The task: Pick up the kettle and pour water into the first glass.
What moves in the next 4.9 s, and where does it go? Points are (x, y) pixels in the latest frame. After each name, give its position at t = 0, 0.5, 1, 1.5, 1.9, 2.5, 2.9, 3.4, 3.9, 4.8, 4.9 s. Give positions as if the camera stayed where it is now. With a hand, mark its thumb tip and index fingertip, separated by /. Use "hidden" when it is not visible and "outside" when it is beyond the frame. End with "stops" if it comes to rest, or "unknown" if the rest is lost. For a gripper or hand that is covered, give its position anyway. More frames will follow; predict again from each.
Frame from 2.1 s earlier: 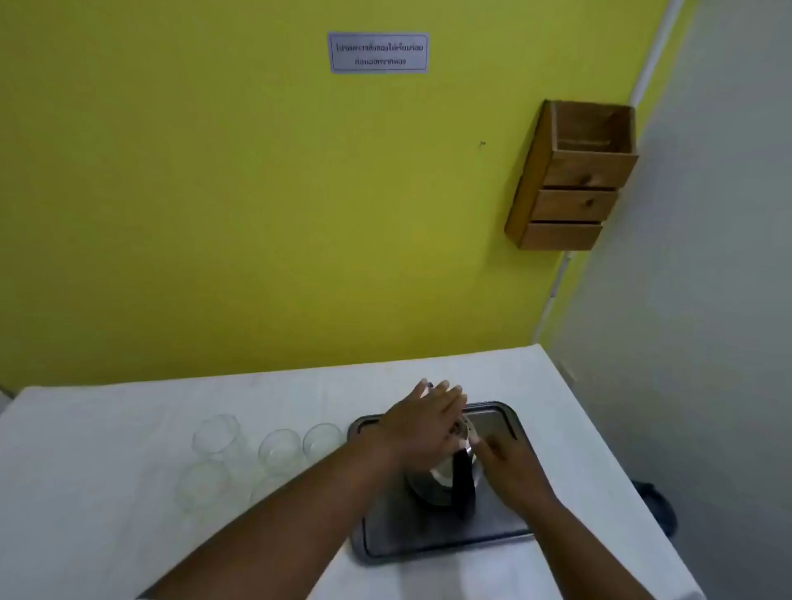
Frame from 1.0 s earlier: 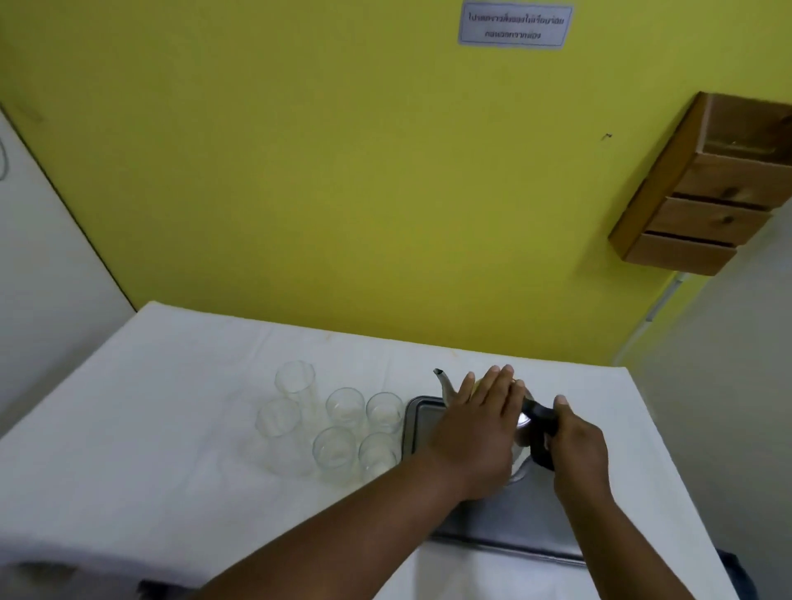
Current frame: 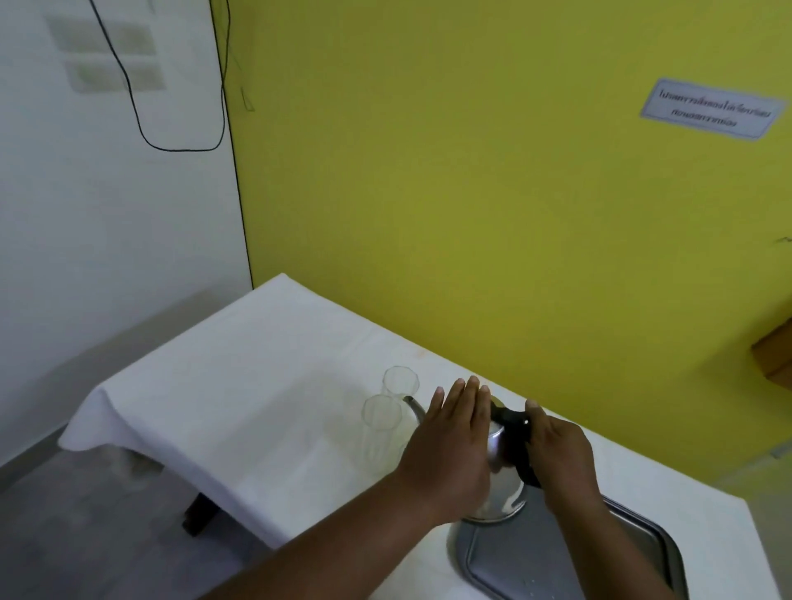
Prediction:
steel kettle with black handle: (488, 460) (490, 464) (495, 468) (504, 470) (508, 471) (513, 467) (511, 468) (510, 465) (511, 467) (484, 470) (483, 454)
left hand: (476, 454)/(482, 383) (471, 461)/(480, 392) (470, 458)/(482, 390) (478, 461)/(487, 391) (480, 464)/(487, 391) (485, 456)/(493, 387) (484, 456)/(488, 387) (482, 455)/(488, 387) (484, 456)/(489, 387) (473, 455)/(485, 394) (473, 435)/(488, 383)
right hand: (527, 402)/(514, 438) (532, 398)/(528, 450) (536, 398)/(544, 452) (542, 400)/(551, 456) (546, 398)/(557, 456) (549, 393)/(561, 451) (546, 393)/(562, 451) (546, 390)/(560, 450) (547, 392)/(561, 451) (536, 418)/(516, 454) (537, 409)/(514, 445)

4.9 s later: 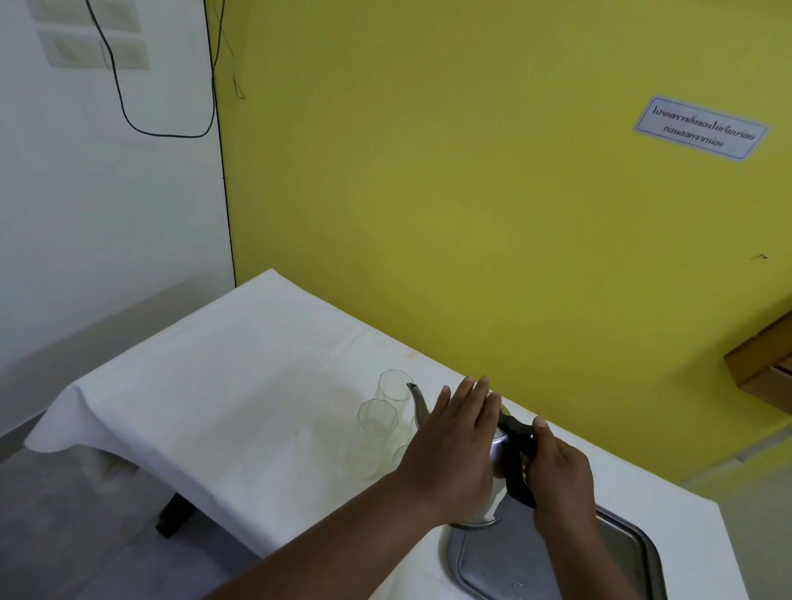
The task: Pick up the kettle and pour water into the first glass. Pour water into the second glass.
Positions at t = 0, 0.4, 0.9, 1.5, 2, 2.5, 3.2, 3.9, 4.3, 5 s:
steel kettle with black handle: (488, 463) (490, 427) (489, 433) (493, 430) (500, 426) (503, 424) (507, 423) (511, 421) (510, 421) (493, 432)
left hand: (480, 444)/(493, 391) (475, 402)/(483, 352) (466, 406)/(469, 356) (467, 402)/(469, 349) (473, 399)/(475, 346) (475, 398)/(476, 344) (476, 395)/(477, 344) (477, 395)/(479, 343) (477, 393)/(478, 342) (479, 402)/(488, 355)
right hand: (539, 418)/(515, 452) (536, 369)/(528, 414) (516, 366)/(517, 412) (518, 357)/(521, 404) (522, 352)/(530, 401) (523, 350)/(530, 398) (525, 348)/(538, 397) (528, 345)/(541, 395) (528, 345)/(538, 395) (537, 375)/(533, 423)

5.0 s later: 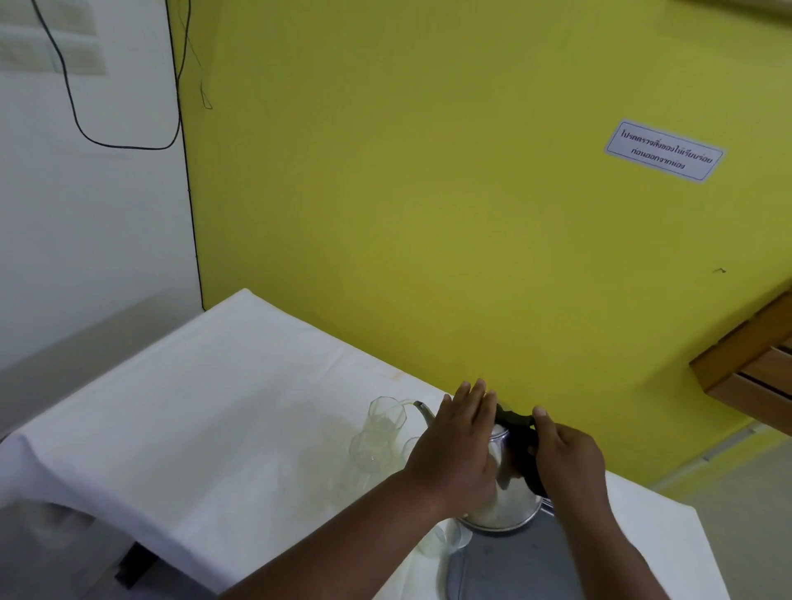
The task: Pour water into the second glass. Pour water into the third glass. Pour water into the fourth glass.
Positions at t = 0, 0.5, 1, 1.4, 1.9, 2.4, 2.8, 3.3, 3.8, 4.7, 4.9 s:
steel kettle with black handle: (499, 468) (516, 468) (545, 565) (552, 578) (552, 572) (554, 574) (557, 578) (546, 565) (544, 503) stops
left hand: (484, 438)/(489, 386) (527, 459)/(537, 399) (524, 556)/(525, 477) (519, 567)/(518, 487) (519, 564)/(519, 480) (521, 566)/(523, 478) (525, 568)/(527, 481) (546, 559)/(552, 484) (531, 484)/(530, 425) (520, 488)/(516, 428) (521, 489)/(517, 428)
right hand: (539, 405)/(537, 455) (579, 423)/(556, 460) (578, 485)/(581, 545) (571, 489)/(578, 551) (570, 484)/(583, 547) (574, 485)/(586, 549) (578, 488)/(587, 550) (602, 507)/(596, 567) (582, 438)/(589, 491) (564, 434)/(575, 483) (566, 434)/(577, 483)

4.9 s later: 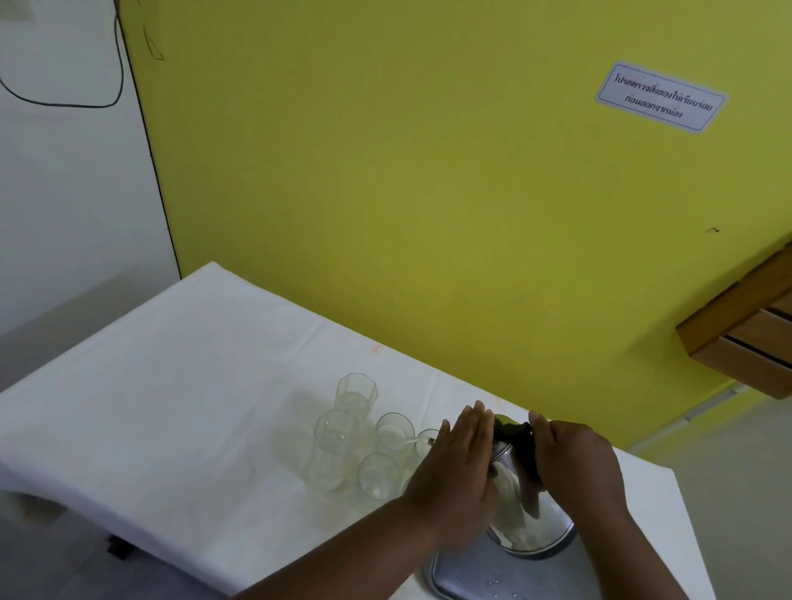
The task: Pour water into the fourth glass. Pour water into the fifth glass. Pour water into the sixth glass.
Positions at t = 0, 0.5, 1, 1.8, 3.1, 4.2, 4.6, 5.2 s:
steel kettle with black handle: (516, 485) (520, 483) (519, 484) (528, 476) (563, 509) (567, 511) (563, 516) (556, 537)
left hand: (489, 469)/(488, 405) (489, 470)/(490, 403) (486, 466)/(492, 403) (525, 465)/(535, 399) (526, 489)/(524, 421) (531, 491)/(528, 423) (536, 500)/(538, 430) (536, 529)/(537, 449)
right hand: (539, 409)/(549, 460) (541, 405)/(552, 458) (542, 406)/(552, 459) (587, 421)/(567, 463) (578, 426)/(592, 478) (583, 428)/(596, 482) (595, 447)/(600, 505) (589, 465)/(593, 523)

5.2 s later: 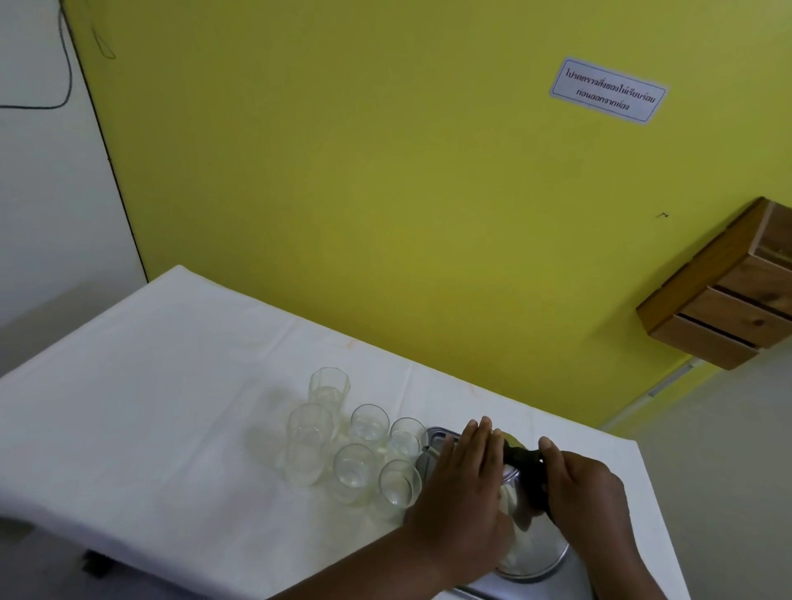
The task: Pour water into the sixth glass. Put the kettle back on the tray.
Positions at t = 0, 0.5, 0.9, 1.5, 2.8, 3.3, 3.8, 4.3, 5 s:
steel kettle with black handle: (517, 507) (508, 520) (508, 519) (509, 515) (500, 504) (503, 541) (518, 527) (528, 507) (534, 511)
left hand: (497, 501)/(497, 428) (466, 523)/(462, 444) (462, 524)/(460, 442) (466, 521)/(457, 438) (460, 520)/(445, 436) (472, 537)/(474, 459) (541, 526)/(542, 464) (535, 527)/(564, 470) (533, 539)/(565, 486)
right hand: (545, 438)/(551, 491) (507, 440)/(529, 490) (507, 438)/(524, 482) (504, 449)/(502, 438) (484, 437)/(491, 431) (522, 467)/(527, 515) (561, 533)/(547, 534) (531, 552)/(524, 543) (534, 552)/(525, 555)

